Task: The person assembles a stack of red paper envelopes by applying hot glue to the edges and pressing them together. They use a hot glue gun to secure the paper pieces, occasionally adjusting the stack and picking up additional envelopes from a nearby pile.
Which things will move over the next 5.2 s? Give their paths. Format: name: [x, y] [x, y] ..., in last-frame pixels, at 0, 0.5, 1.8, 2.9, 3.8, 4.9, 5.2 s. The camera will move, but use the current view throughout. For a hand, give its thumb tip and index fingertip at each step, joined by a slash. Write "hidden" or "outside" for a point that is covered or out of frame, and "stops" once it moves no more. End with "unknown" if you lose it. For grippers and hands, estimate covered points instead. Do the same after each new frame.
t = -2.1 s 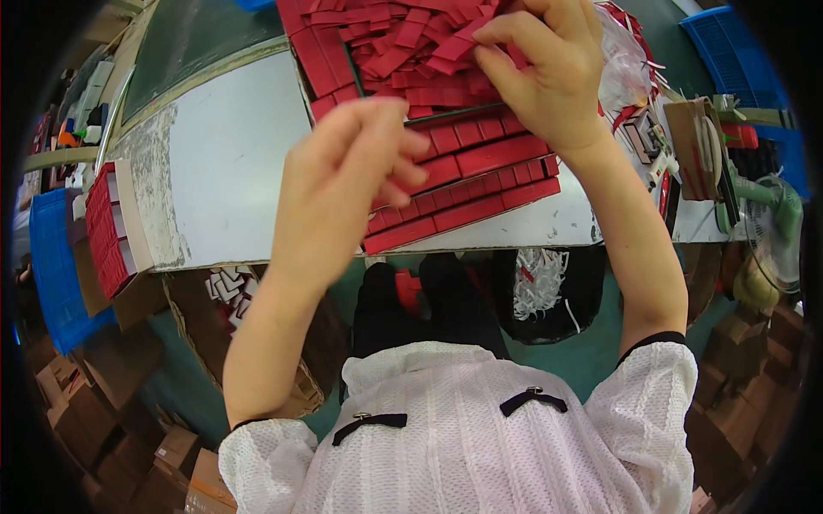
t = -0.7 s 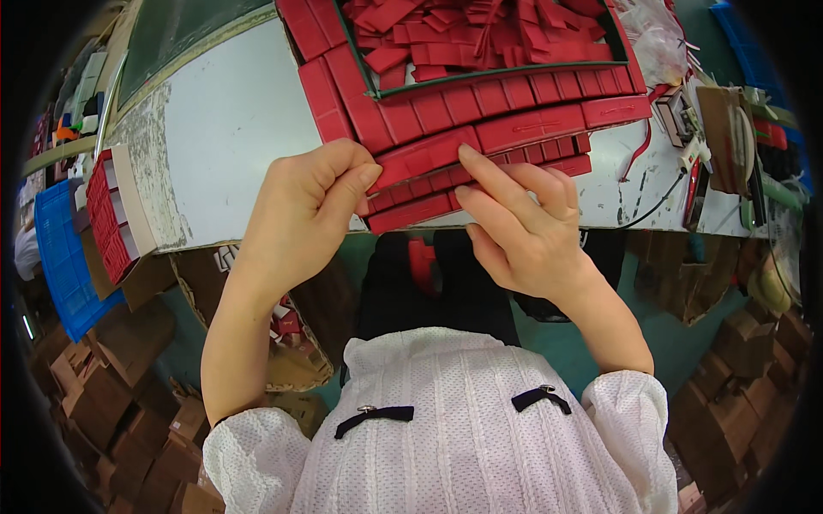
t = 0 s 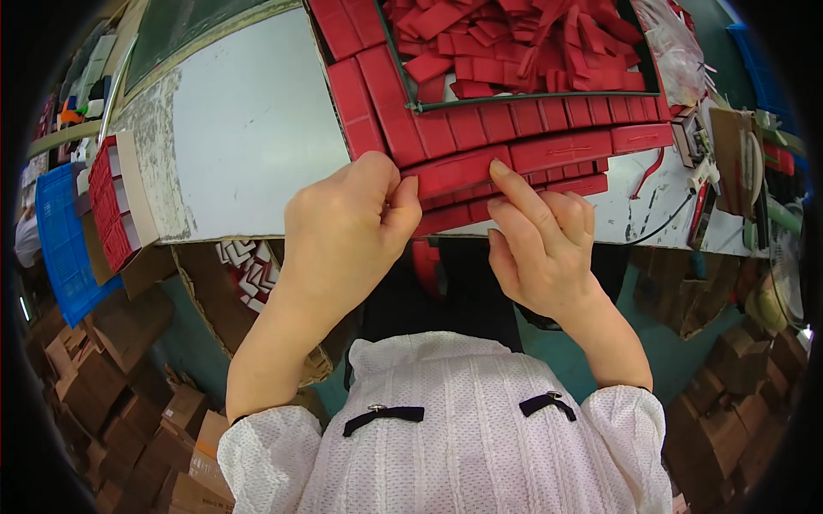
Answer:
left hand: [399, 189]/[387, 188] [400, 205]/[458, 163] [517, 147]/[496, 148] [514, 162]/[488, 177] [490, 187]/[537, 156] [607, 126]/[580, 134] [615, 127]/[584, 139]
right hand: [505, 230]/[501, 210] [561, 22]/[553, 1] [617, 196]/[634, 189] [574, 197]/[575, 179] [543, 42]/[573, 45] [671, 159]/[671, 144] [660, 149]/[663, 134]

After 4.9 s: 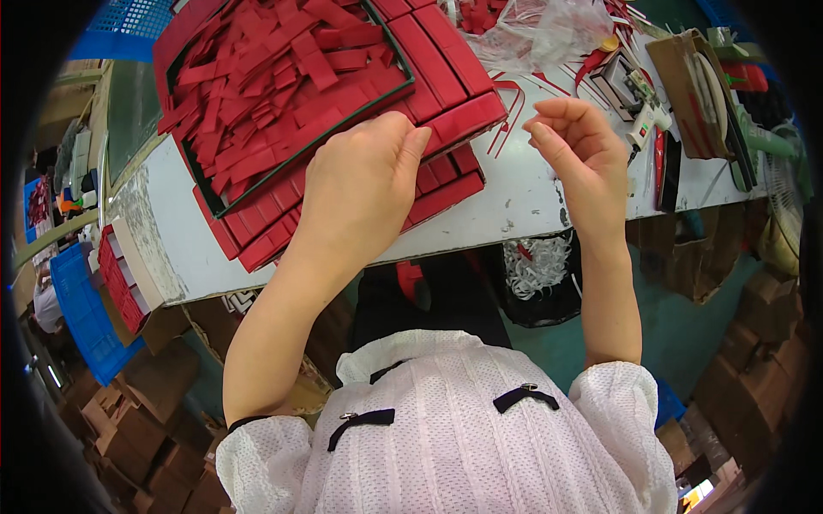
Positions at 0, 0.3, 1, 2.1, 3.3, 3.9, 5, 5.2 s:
red ribbon strip: [463, 121] [467, 121] [456, 124] [445, 126] hidden [414, 148] stops
red ribbon strip: hidden hidden hidden hidden [334, 61] [350, 81] [363, 111] [346, 273]
left hand: [418, 132]/[395, 153] [423, 130]/[394, 158] [415, 139]/[394, 159] [370, 194]/[397, 145] [271, 178]/[242, 131] [280, 96]/[288, 70] [165, 119]/[127, 64] [314, 307]/[313, 269]
right hand: [535, 128]/[537, 108] [518, 122]/[528, 100] [483, 99]/[499, 80] [489, 93]/[509, 58] [342, 69]/[356, 52] [370, 77]/[366, 85] [388, 146]/[373, 130] [383, 278]/[383, 267]

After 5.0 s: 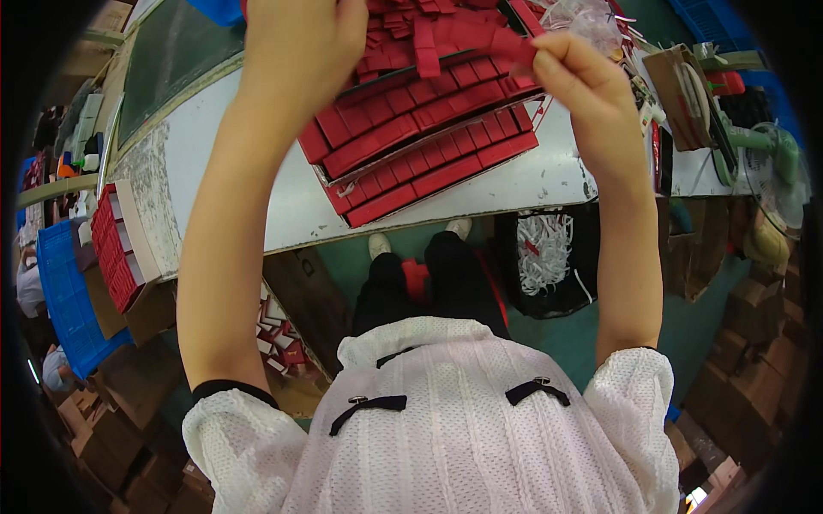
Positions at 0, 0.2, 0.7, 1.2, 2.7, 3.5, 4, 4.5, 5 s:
red ribbon strip: [502, 46] [446, 185] [392, 207] [394, 202] [396, 201] [359, 218] stops
red ribbon strip: hidden hidden hidden hidden [451, 59] [452, 215] [455, 175] [450, 177] [450, 180]
left hand: outside [416, 210]/[412, 178] [364, 222]/[366, 230] [365, 214]/[365, 222] [361, 233]/[384, 201] [435, 219]/[441, 235] [430, 185]/[428, 195] [431, 185]/[426, 196] [423, 190]/[413, 199]
right hand: [532, 64]/[516, 55] [489, 184]/[488, 176] [458, 211]/[455, 203] [444, 243]/[433, 217] [460, 72]/[477, 58] [487, 225]/[481, 216] [516, 196]/[518, 182] [478, 218]/[473, 198] [482, 221]/[478, 210]

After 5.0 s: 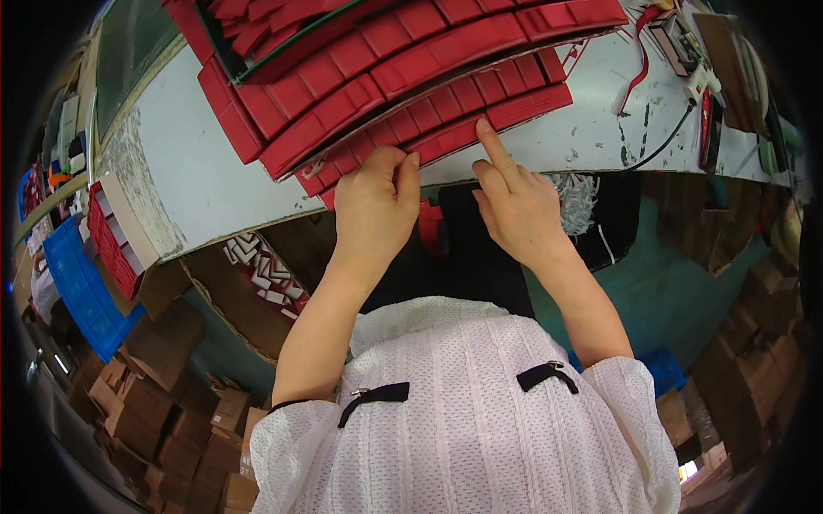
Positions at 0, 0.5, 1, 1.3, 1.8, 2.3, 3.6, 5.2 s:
red ribbon strip: hidden hidden hidden outside [560, 139] [543, 101] [537, 103] hidden
left hand: [414, 157]/[402, 167] [422, 177]/[463, 133] [407, 194]/[433, 149] [439, 172]/[445, 131] [496, 145]/[491, 157] [492, 106]/[473, 116] [485, 133]/[459, 138] [534, 156]/[567, 98]
right hand: [492, 190]/[487, 178] [511, 156]/[512, 151] outside outside [576, 139]/[583, 136] [598, 147]/[613, 137] [540, 168]/[540, 142] [563, 59]/[571, 48]

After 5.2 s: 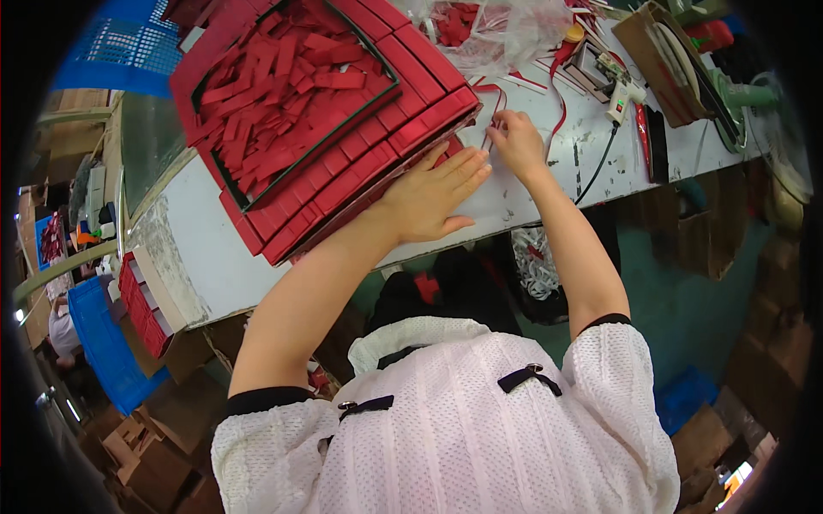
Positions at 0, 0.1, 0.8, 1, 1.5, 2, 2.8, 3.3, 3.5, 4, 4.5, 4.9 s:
stack of red paper boxes: [315, 109] [315, 109] [315, 109] [315, 109] [315, 109] [315, 109] [319, 91] [326, 96] [326, 103] [328, 108] [340, 105] [355, 89]
dark green tray of red ribbon strips: [289, 98] [289, 98] [289, 98] [289, 98] [289, 98] [289, 98] [289, 98] [345, 98] [370, 102] [398, 116] [409, 89] [421, 58]
left hand: [468, 225]/[484, 170] [466, 223]/[483, 171] [381, 270]/[389, 222] [415, 271]/[427, 217] [395, 280]/[403, 230] [372, 277]/[372, 238] [240, 210]/[253, 175] [227, 212]/[232, 185] [183, 146]/[198, 130] [200, 94]/[230, 78] [217, 209]/[225, 188] [232, 204]/[245, 184]
right hand: [491, 130]/[497, 117] [488, 127]/[494, 120] [542, 228]/[536, 219] [466, 208]/[470, 166] [452, 214]/[460, 166] [462, 186]/[478, 141] [484, 79]/[486, 83] [503, 117]/[512, 108] [528, 161]/[534, 162] [447, 215]/[433, 199] [502, 93]/[487, 105] [540, 43]/[516, 52]

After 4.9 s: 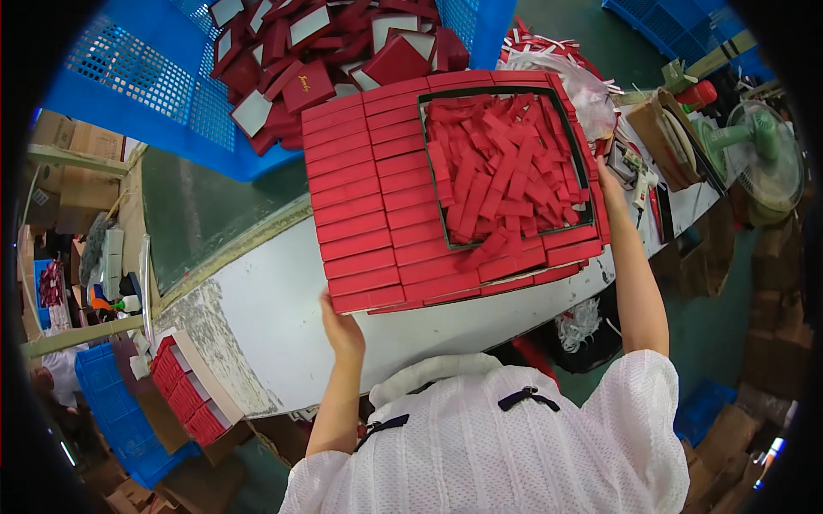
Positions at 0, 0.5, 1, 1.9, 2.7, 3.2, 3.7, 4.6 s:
stack of red paper boxes: [450, 193] [456, 205] [452, 210] [451, 211] [451, 211] [465, 208] [477, 214] [503, 209]
dark green tray of red ribbon strips: [505, 167] [517, 177] [520, 181] [462, 151] [415, 141] [403, 138] [415, 152] [426, 165]
left hand: [327, 300]/[334, 278] [376, 313]/[350, 276] [354, 283]/[334, 252] [450, 252]/[467, 237] [327, 235]/[305, 191] [316, 253]/[343, 235] [326, 268]/[355, 246] [462, 356]/[387, 307]
right hand: [596, 156]/[573, 159] [603, 182]/[605, 158] [604, 185]/[602, 177] [548, 169]/[549, 175] [583, 203]/[614, 180] [622, 232]/[611, 227] [625, 245]/[610, 225] [622, 179]/[619, 191]

